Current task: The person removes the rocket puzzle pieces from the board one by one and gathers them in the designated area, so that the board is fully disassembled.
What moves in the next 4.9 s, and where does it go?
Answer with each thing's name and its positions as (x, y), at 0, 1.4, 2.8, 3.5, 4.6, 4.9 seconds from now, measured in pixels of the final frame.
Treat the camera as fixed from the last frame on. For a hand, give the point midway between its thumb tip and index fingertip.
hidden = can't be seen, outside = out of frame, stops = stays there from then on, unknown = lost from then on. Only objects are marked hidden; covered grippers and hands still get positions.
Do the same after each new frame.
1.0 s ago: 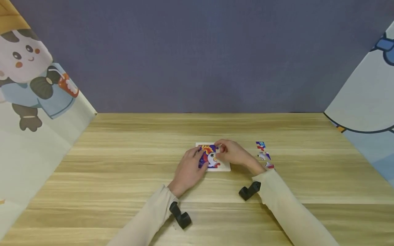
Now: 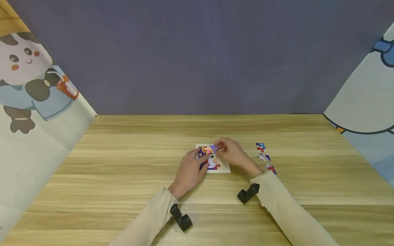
orange and purple puzzle piece: (209, 150) (211, 156) (241, 164) stops
left hand: (210, 161) (205, 169) unknown
right hand: (218, 150) (218, 154) (248, 160) (249, 162) (244, 164) (237, 164)

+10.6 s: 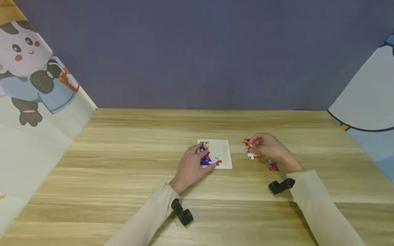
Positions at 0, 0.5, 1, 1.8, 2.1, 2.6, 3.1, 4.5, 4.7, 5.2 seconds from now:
right hand: (252, 148) (253, 150) (254, 151) (253, 153) (253, 153) (247, 152) (231, 154) (218, 160) stops

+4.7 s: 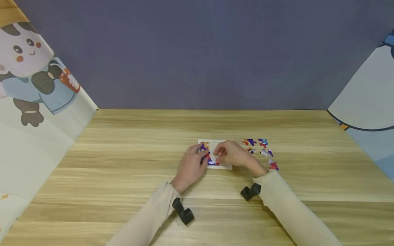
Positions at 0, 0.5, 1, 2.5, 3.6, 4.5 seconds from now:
white, purple and red puzzle piece: (214, 162) (213, 161) (212, 162) (213, 161) (241, 157) (254, 165)
right hand: (218, 159) (217, 160) (218, 164) (218, 160) (245, 154) (258, 160)

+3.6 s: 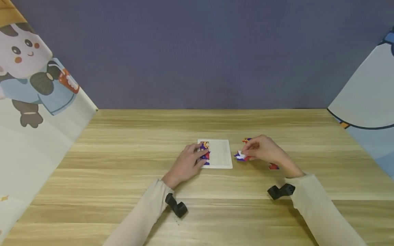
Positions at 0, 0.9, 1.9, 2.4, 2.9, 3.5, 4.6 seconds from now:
white, purple and red puzzle piece: (241, 156) (254, 164) (255, 164) (254, 165) (255, 166) stops
right hand: (245, 154) (258, 160) (260, 163) (260, 165) (260, 165) (251, 161) (210, 147)

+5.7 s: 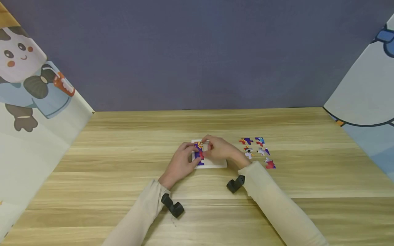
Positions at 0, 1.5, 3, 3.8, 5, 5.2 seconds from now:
purple and yellow corner puzzle piece: (199, 146) (198, 144) (228, 137) (232, 140) (229, 142) (229, 142)
right hand: (203, 149) (201, 142) (231, 133) (236, 136) (235, 142) (235, 142)

